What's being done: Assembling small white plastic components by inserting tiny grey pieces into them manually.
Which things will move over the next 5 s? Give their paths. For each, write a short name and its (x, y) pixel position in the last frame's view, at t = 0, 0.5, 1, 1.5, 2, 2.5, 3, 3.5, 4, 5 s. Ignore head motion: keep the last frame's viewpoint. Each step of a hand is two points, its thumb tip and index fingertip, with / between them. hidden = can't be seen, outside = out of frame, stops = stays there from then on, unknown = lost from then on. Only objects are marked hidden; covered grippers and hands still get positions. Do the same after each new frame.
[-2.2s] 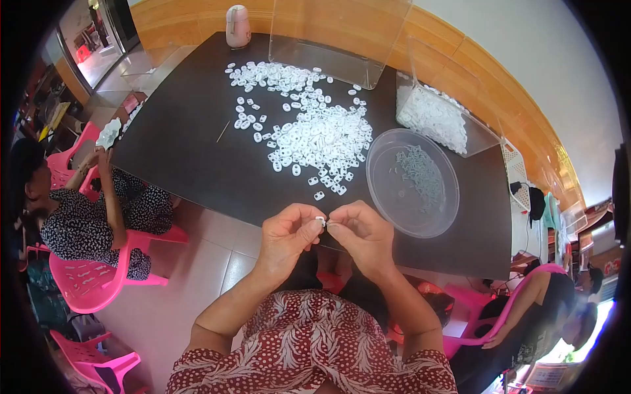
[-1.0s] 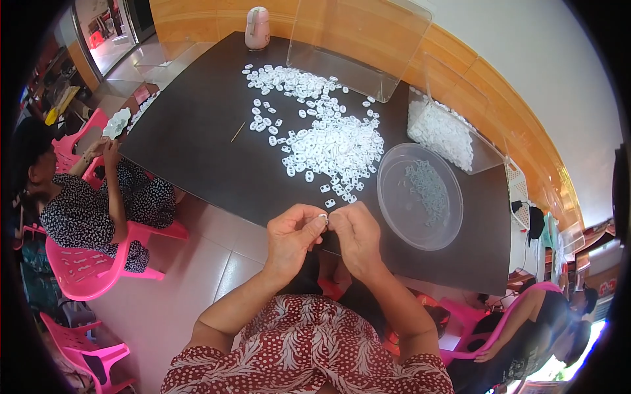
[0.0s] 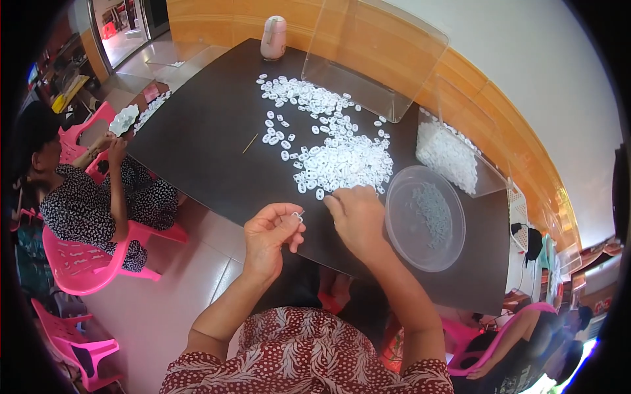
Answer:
small white plastic insert: (297, 217) (300, 216) (312, 211) (319, 221) (323, 227) (327, 235) (325, 234) (322, 229) (328, 239) (324, 246)
tiny grey spring: (302, 213) (305, 212) (317, 210) (323, 218) hidden hidden hidden hidden hidden hidden
white oval plastic shell: hidden (324, 197) (324, 210) (337, 219) (330, 228) (333, 220) (329, 224) (324, 225) (328, 234) (324, 241)
left hand: (295, 215)/(299, 211) (298, 214)/(301, 210) (312, 208)/(313, 207) (316, 219)/(318, 218) (321, 225)/(322, 222) (327, 235)/(320, 213) (325, 235)/(318, 213) (320, 231)/(322, 214) (320, 236)/(325, 224) (316, 245)/(320, 230)
right hand: (331, 199)/(337, 197) (327, 201)/(334, 205) (328, 217)/(329, 210) (340, 223)/(340, 212) (336, 224)/(335, 222) (344, 217)/(341, 212) (337, 223)/(336, 218) (328, 238)/(330, 220) (329, 243)/(335, 226) (321, 252)/(333, 233)

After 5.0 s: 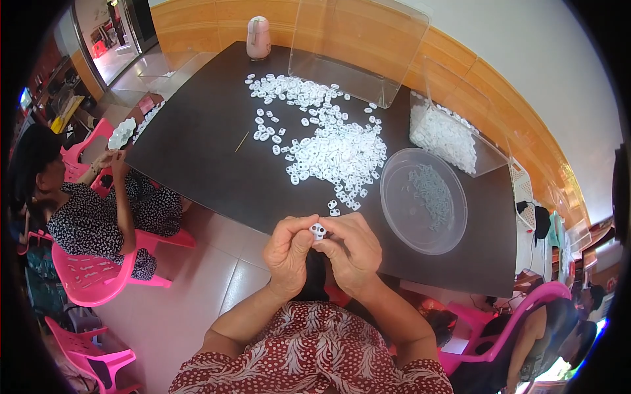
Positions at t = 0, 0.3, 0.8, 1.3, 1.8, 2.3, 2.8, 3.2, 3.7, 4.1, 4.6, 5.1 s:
small white plastic insert: hidden hidden hidden hidden hidden hidden hidden (350, 222) (361, 230) (351, 236) (339, 244) (334, 241)
tiny grey spring: hidden hidden hidden hidden hidden hidden hidden hidden hidden (356, 239) (345, 246) (339, 243)
left hand: (309, 233)/(313, 219) (305, 237)/(310, 223) (312, 230)/(314, 217) (292, 188)/(299, 168) (314, 197)/(321, 191) (327, 215)/(333, 214) (334, 227)/(340, 222) (351, 221)/(345, 219) (363, 230)/(363, 223) (351, 235)/(352, 232) (337, 245)/(340, 239) (331, 244)/(336, 236)
right hand: (316, 240)/(324, 220) (314, 240)/(324, 223) (323, 234)/(327, 220) (477, 125)/(480, 120) (460, 131)/(460, 122) (424, 212)/(423, 207) (404, 192)/(403, 189) (400, 197)/(402, 196) (387, 229)/(386, 225) (362, 239)/(365, 227) (351, 249)/(357, 235) (346, 246)/(350, 233)

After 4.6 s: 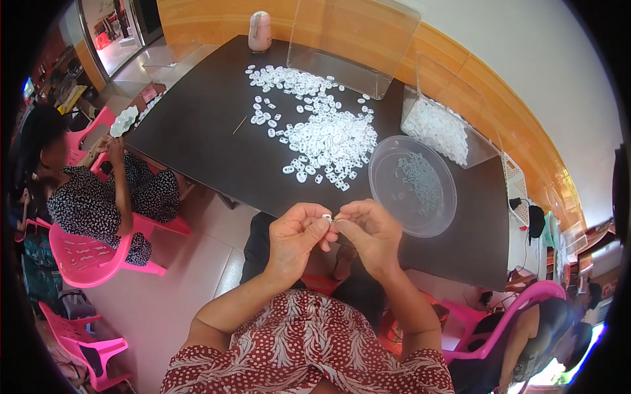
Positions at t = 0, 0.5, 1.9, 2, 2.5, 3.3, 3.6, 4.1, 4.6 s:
small white plastic insert: (326, 218) (321, 215) (290, 200) (289, 202) (286, 189) (288, 188) (289, 190) (295, 198) (289, 200)
tiny grey spring: (332, 221) (326, 217) (297, 201) (296, 202) (292, 189) (295, 187) (296, 189) (300, 197) hidden
white oval plastic shell: hidden hidden hidden hidden (315, 178) (308, 188) (309, 191) (310, 189) (297, 193)
left hand: (324, 218)/(328, 214) (319, 217)/(323, 210) (289, 199)/(292, 198) (288, 199)/(292, 199) (284, 188)/(287, 189) (287, 186)/(291, 186) (289, 190)/(292, 190) (295, 199)/(296, 191) (292, 202)/(291, 192)
right hand: (338, 224)/(344, 211) (333, 221)/(337, 208) (310, 184)/(313, 178) (306, 180)/(312, 179) (317, 173)/(316, 179) (311, 188)/(309, 184) (315, 193)/(314, 187) (315, 191)/(314, 184) (303, 197)/(303, 189)

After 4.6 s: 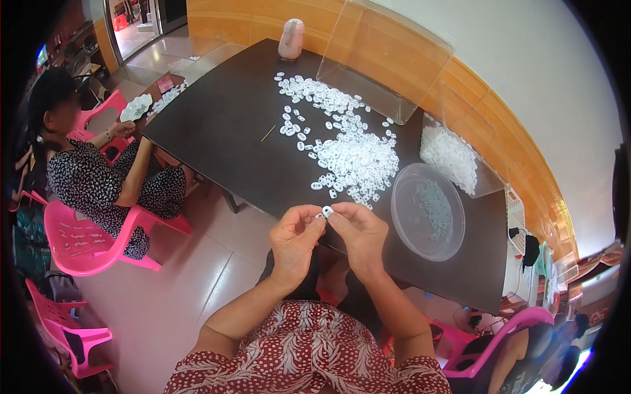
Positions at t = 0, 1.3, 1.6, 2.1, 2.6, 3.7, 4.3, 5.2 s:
small white plastic insert: (319, 217) (330, 232) (323, 234) (318, 234) (323, 237) hidden hidden hidden
white oval plastic shell: (327, 211) (331, 228) (323, 230) (318, 230) (322, 233) hidden hidden hidden
left hand: (322, 219)/(321, 209) (326, 230)/(330, 217) (318, 230)/(321, 217) (311, 232)/(314, 221) (315, 235)/(318, 227) (314, 210)/(315, 202) (322, 194)/(329, 185) (347, 233)/(346, 233)
right hand: (333, 215)/(333, 207) (329, 237)/(336, 219) (321, 239)/(330, 220) (313, 237)/(325, 223) (319, 238)/(329, 228) (487, 140)/(488, 142) (421, 202)/(419, 196) (396, 205)/(398, 207)

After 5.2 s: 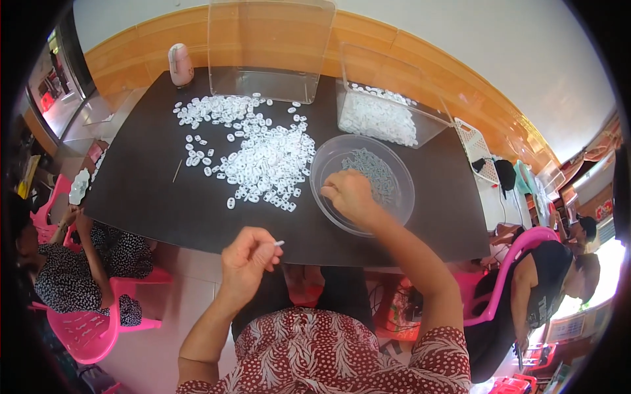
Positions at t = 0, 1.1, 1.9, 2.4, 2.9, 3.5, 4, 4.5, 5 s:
white oval plastic shell: (279, 243) (228, 255) hidden hidden hidden (230, 203) stops
small white plastic insert: hidden hidden hidden hidden hidden (269, 224) (271, 232) (255, 233) (256, 236)
tiny grey spring: hidden hidden hidden hidden hidden hidden (279, 229) (265, 232) (261, 234)
left hand: (270, 243)/(271, 243) (245, 236)/(244, 234) (242, 199)/(244, 196) (246, 198)/(245, 196) (244, 199)/(247, 194) (269, 227)/(269, 223) (264, 228)/(268, 221) (255, 233)/(259, 232) (259, 238)/(256, 235)
right hand: (327, 189)/(331, 189) (329, 186)/(329, 181) (342, 185)/(337, 183) (335, 184)/(333, 181) (329, 189)/(327, 185) (291, 226)/(290, 215) (285, 232)/(287, 221) (272, 235)/(272, 224) (266, 237)/(266, 228)

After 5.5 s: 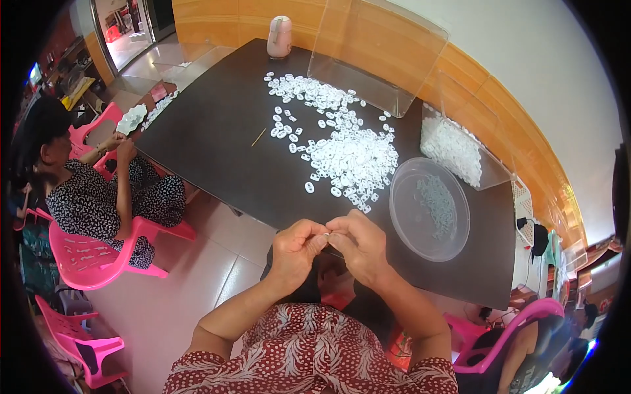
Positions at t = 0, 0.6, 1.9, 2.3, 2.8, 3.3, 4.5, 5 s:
white oval plastic shell: (310, 187) (307, 186) (347, 222) (344, 226) (339, 230) (331, 234) (332, 241) (329, 241)
small white plastic insert: (324, 234) (294, 214) (330, 228) (330, 233) (329, 234) (328, 238) (331, 247) (330, 245)
tiny grey spring: (329, 233) (299, 210) (335, 226) (336, 231) hidden hidden hidden hidden
left hand: (326, 235)/(324, 234) (292, 213)/(294, 210) (329, 231)/(330, 222) (331, 237)/(331, 226) (327, 240)/(327, 227) (328, 241)/(327, 222) (324, 242)/(330, 229) (323, 242)/(329, 227)
right hand: (330, 235)/(332, 227) (309, 188)/(313, 187) (350, 226)/(349, 212) (348, 230)/(346, 217) (345, 231)/(343, 221) (341, 237)/(338, 227) (333, 250)/(336, 231) (330, 251)/(334, 232)

